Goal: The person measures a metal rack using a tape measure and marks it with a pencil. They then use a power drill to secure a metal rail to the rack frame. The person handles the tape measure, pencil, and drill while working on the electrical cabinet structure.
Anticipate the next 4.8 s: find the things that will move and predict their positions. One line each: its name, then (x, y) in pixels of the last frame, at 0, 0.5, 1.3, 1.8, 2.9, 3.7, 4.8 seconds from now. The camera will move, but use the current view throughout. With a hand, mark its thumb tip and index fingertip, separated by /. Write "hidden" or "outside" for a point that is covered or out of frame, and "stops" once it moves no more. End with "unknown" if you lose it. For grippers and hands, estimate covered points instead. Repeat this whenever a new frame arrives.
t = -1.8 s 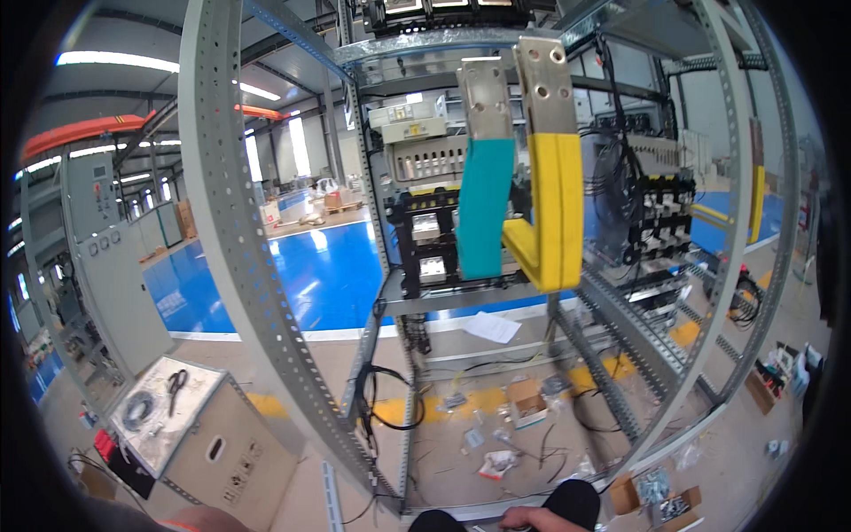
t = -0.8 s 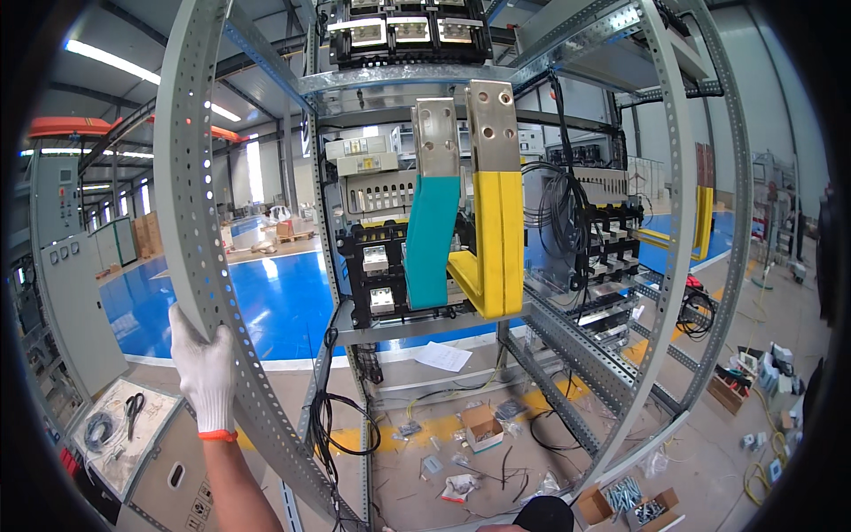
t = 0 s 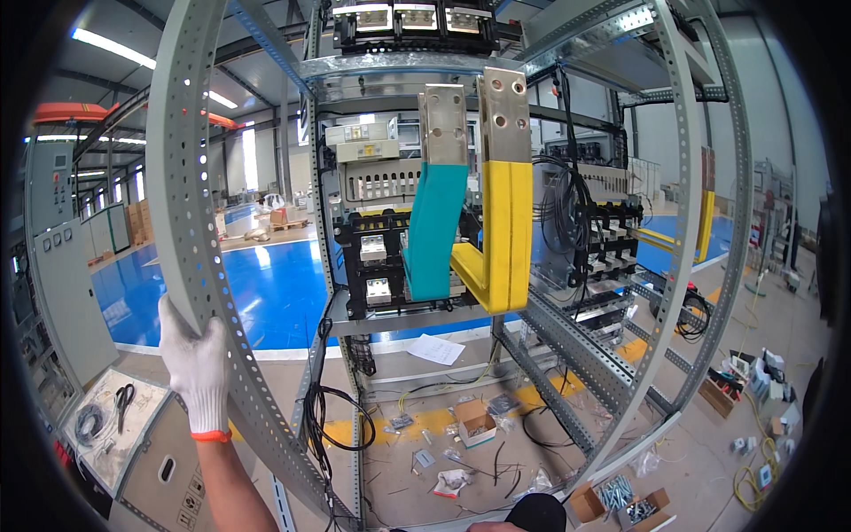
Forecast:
left hand: (207, 319)/(188, 289) (208, 322)/(184, 290) outside outside/(406, 524) (266, 422)/(204, 412) (260, 428)/(205, 408) (269, 425)/(211, 406)

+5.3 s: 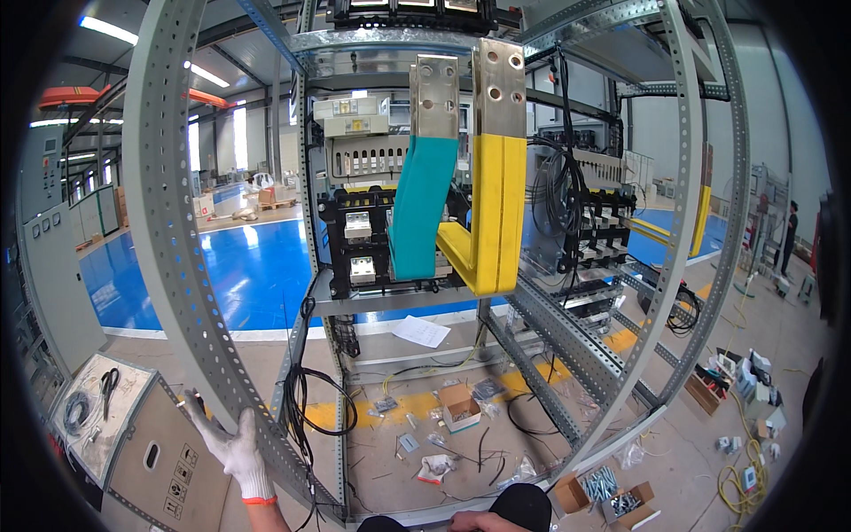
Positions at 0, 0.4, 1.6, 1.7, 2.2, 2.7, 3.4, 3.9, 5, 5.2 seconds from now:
white cigarette: (186, 400) hidden (186, 402) (186, 403) (185, 403) (189, 402) (193, 440) hidden hidden hidden
left hand: (243, 413)/(185, 393) (239, 417)/(180, 398) (248, 412)/(187, 395) (246, 414)/(186, 396) (243, 415)/(185, 396) (248, 415)/(190, 395) (208, 452)/(201, 439) outside unknown
right hand: (446, 530)/(453, 531) (443, 531)/(450, 531) (445, 530)/(453, 530) (445, 531)/(453, 531) (445, 531)/(454, 530) (448, 531)/(458, 531) (460, 530)/(463, 526) (465, 529)/(466, 527) (460, 524)/(462, 522) (455, 528)/(457, 525)

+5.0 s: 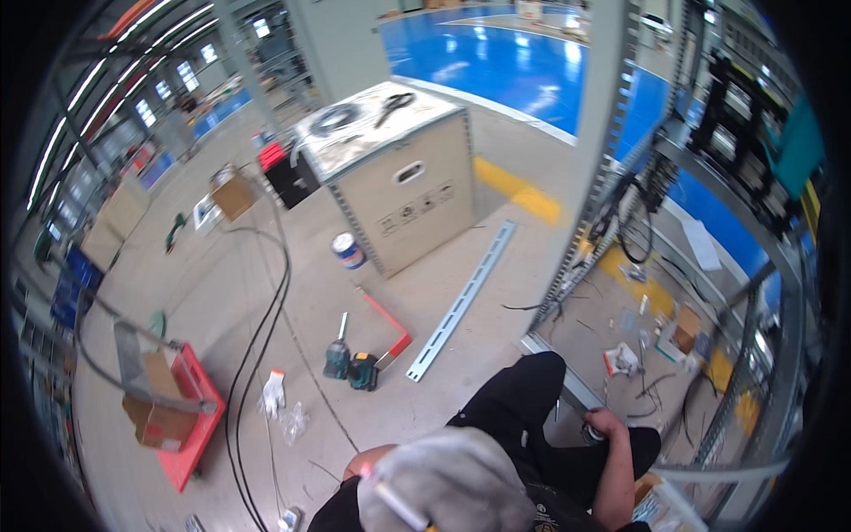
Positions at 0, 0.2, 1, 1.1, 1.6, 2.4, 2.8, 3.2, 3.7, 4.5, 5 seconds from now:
tape measure: (594, 431) (589, 432) (583, 439) (581, 439) (547, 457) outside outside (705, 171) hidden (665, 427) (754, 162)
white cigarette: (398, 503) (436, 501) hidden hidden hidden hidden hidden hidden hidden hidden hidden
left hand: outside outside (506, 368)/(538, 224) (565, 208)/(532, 137) (580, 129)/(568, 109) (600, 344)/(591, 320) (424, 350)/(546, 310) (549, 68)/(592, 95) outside unknown
right hand: (586, 421)/(586, 421) (581, 420)/(582, 419) (577, 424)/(578, 423) (576, 424)/(577, 424) (538, 442)/(539, 443) outside/(628, 486) (215, 262)/(539, 199) outside/(551, 90) unknown

